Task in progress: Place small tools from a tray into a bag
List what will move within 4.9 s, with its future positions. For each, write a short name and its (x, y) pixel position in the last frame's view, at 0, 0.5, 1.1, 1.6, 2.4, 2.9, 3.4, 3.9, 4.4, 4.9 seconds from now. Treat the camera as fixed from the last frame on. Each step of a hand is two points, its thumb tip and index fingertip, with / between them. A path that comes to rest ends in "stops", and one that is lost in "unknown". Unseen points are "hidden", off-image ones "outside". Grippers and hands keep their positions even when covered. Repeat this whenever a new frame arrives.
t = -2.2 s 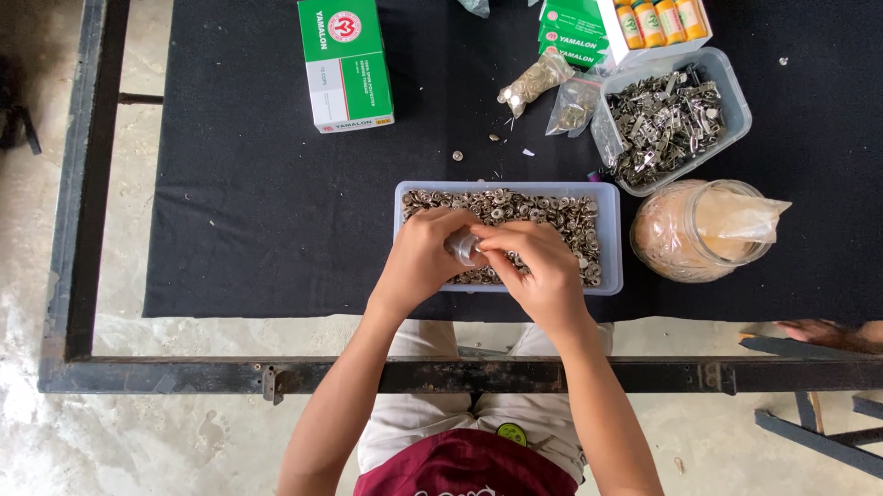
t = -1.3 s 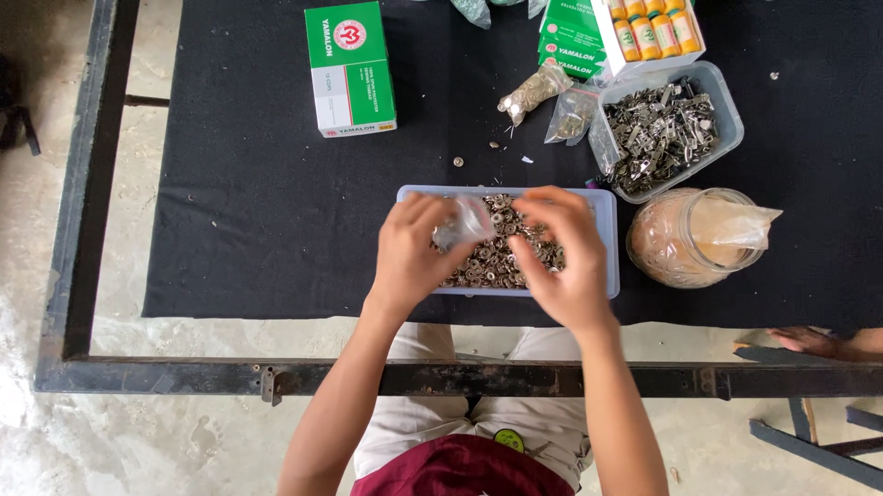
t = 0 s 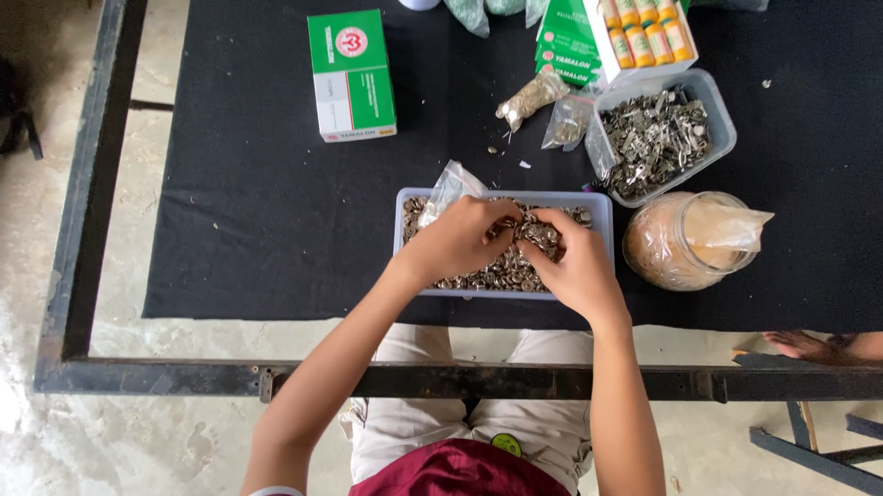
handful of metal snap buttons: (538, 237) (529, 235) (532, 233) (530, 241) (531, 235) (529, 231) (537, 234) (538, 247) (540, 259) (549, 256)
left hand: (510, 235)/(521, 225) (510, 255)/(523, 211) (509, 233)/(526, 223) (508, 270)/(521, 233) (497, 216)/(524, 219) (511, 254)/(528, 219) (525, 252)/(534, 225) (528, 232)/(533, 233) (508, 235)/(497, 241) (492, 247)/(494, 240)
right hand: (515, 244)/(530, 216) (514, 263)/(521, 214) (544, 252)/(530, 219) (525, 254)/(521, 221) (522, 250)/(522, 215) (534, 245)/(534, 214) (541, 240)/(535, 218) (537, 235)/(533, 230) (523, 256)/(528, 247) (526, 253)/(527, 249)

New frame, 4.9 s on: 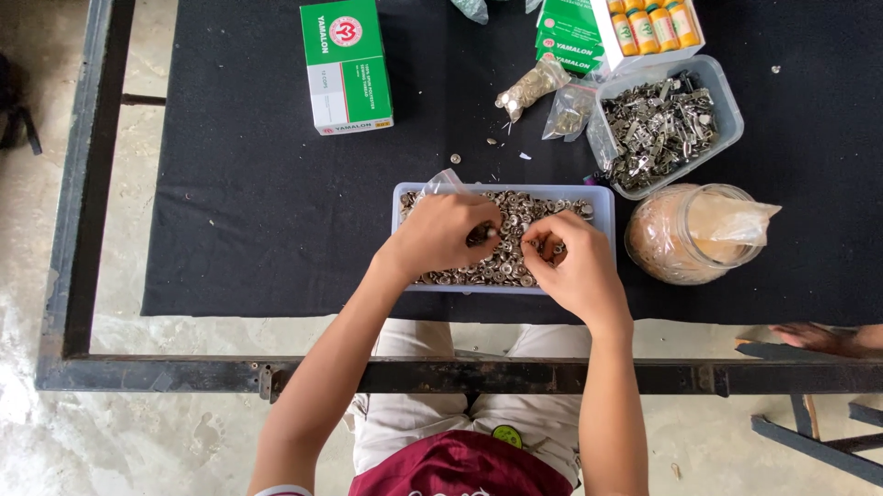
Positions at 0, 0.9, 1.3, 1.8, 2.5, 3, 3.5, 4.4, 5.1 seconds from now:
handful of metal snap buttons: (549, 248) (583, 258) hidden hidden hidden (487, 254) (593, 239) (517, 269) (524, 242)
left hand: (490, 240)/(493, 232) (457, 255)/(465, 238) (471, 272)/(493, 282) (489, 272)/(492, 256) (500, 249)/(509, 248) (412, 222)/(435, 198) (483, 266)/(481, 234) (480, 254)/(488, 241) (512, 250)/(515, 235)
right hand: (525, 246)/(527, 241) (589, 242)/(580, 235) (525, 251)/(530, 251) (533, 245)/(534, 243) (598, 213)/(599, 232) (485, 260)/(480, 254) (603, 229)/(597, 222) (515, 278)/(503, 265) (525, 241)/(516, 238)

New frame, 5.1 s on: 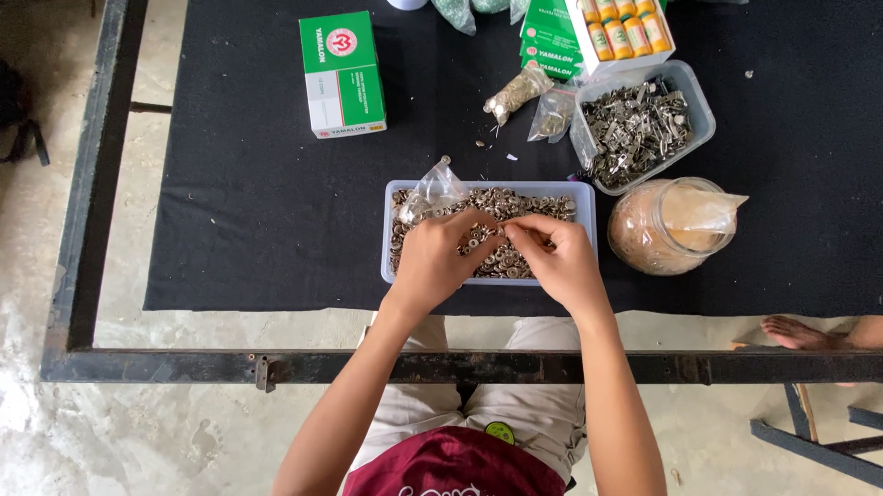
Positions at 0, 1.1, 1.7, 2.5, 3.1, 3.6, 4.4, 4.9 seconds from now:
small clear zip bag: (433, 192) (433, 192) (433, 192) (433, 192) (433, 192) (433, 192) (433, 192) (453, 198)
handful of metal snap buttons: (505, 230) (495, 234) (502, 243) (509, 253) (511, 237) (451, 236) (493, 221) (519, 211)
left hand: (494, 238)/(496, 224) (495, 239)/(505, 221) (477, 238)/(489, 223) (461, 220)/(473, 207) (426, 214)/(443, 176) (442, 234)/(465, 182) (511, 238)/(553, 186) (464, 207)/(447, 189)
right hand: (505, 229)/(497, 227) (497, 228)/(484, 222) (530, 233)/(507, 232) (498, 256)/(483, 256) (496, 243)/(483, 237) (462, 243)/(457, 245) (523, 211)/(506, 211) (513, 218)/(493, 199)

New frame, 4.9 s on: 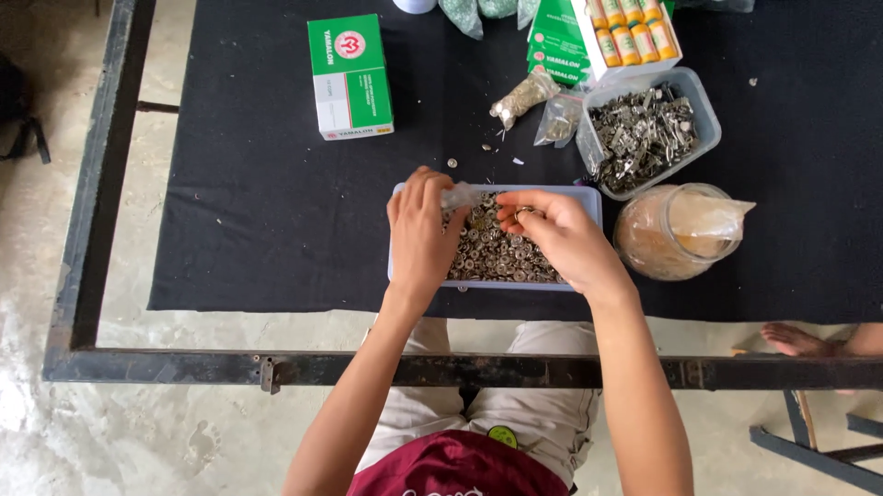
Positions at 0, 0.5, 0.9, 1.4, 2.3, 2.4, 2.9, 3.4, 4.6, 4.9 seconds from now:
small clear zip bag: (458, 198) (471, 220) (466, 224) (465, 227) stops
handful of metal snap buttons: (524, 212) (514, 211) (513, 212) (506, 214) (496, 219) (495, 214) (491, 214) (489, 214) (487, 214) hidden
left hand: (468, 208)/(453, 189) (490, 242)/(474, 197) (483, 243)/(475, 203) (484, 243)/(474, 204) (486, 250)/(477, 209) (494, 253)/(481, 205) (483, 238)/(478, 198) (487, 238)/(478, 201) stops
right hand: (518, 220)/(498, 200) (509, 206)/(491, 196) (512, 221)/(484, 202) (504, 223)/(478, 203) (495, 229)/(470, 214) (491, 224)/(470, 207) (489, 223)/(471, 201) (502, 218)/(478, 192) (500, 218)/(475, 192) (487, 226)/(470, 193)

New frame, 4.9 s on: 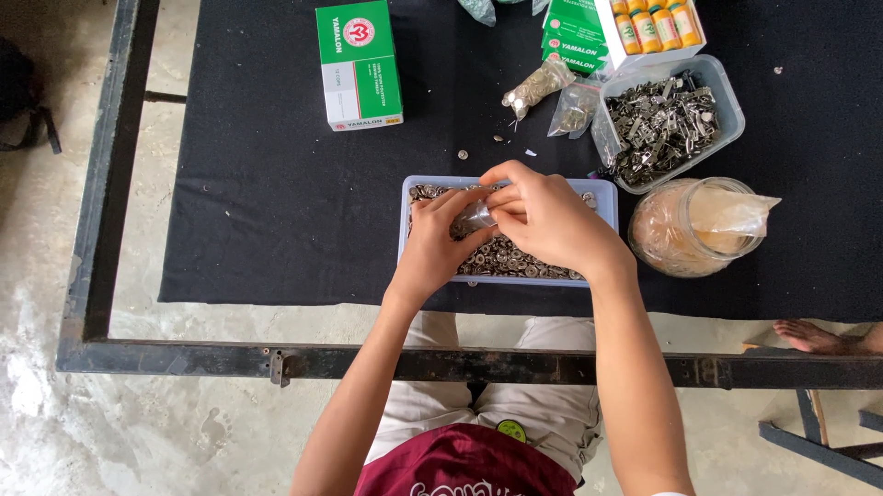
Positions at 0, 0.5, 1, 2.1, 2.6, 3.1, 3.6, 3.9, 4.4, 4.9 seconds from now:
small clear zip bag: (470, 219) (432, 184) (435, 182) (460, 204) (460, 188) stops
handful of metal snap buttons: hidden hidden hidden (526, 253) (531, 246) (537, 240) (542, 232) (539, 223) (541, 218) (552, 223)
left hand: (500, 231)/(491, 197) (439, 189)/(443, 156) (417, 173)/(426, 146) (438, 176)/(453, 179) (490, 269)/(454, 247) (496, 266)/(495, 233) (509, 234)/(525, 202) (509, 233)/(518, 216) (521, 229)/(520, 223) (522, 230)/(523, 225)
right hand: (500, 217)/(482, 182) (534, 200)/(531, 187) (537, 234)/(547, 210) (513, 258)/(516, 247) (555, 242)/(553, 219) (514, 249)/(538, 209) (531, 235)/(528, 214) (537, 229)/(538, 206) (541, 222)/(544, 219) (557, 217)/(547, 207)

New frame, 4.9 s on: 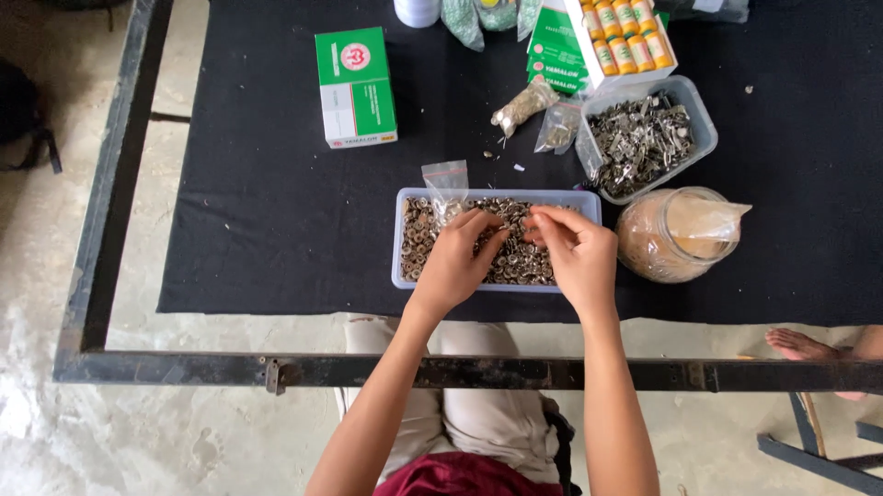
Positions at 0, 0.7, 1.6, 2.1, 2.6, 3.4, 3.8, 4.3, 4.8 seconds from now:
handful of metal snap buttons: (533, 225) (512, 235) hidden hidden (513, 234) (513, 238) (518, 237) (525, 237) (531, 236)
right hand: (536, 219)/(527, 209) (521, 240)/(514, 231) (576, 230)/(545, 216) (534, 230)/(528, 225) (525, 240)/(511, 229) (519, 255)/(515, 237) (601, 226)/(606, 226) (603, 199)/(603, 217) (518, 247)/(514, 239)

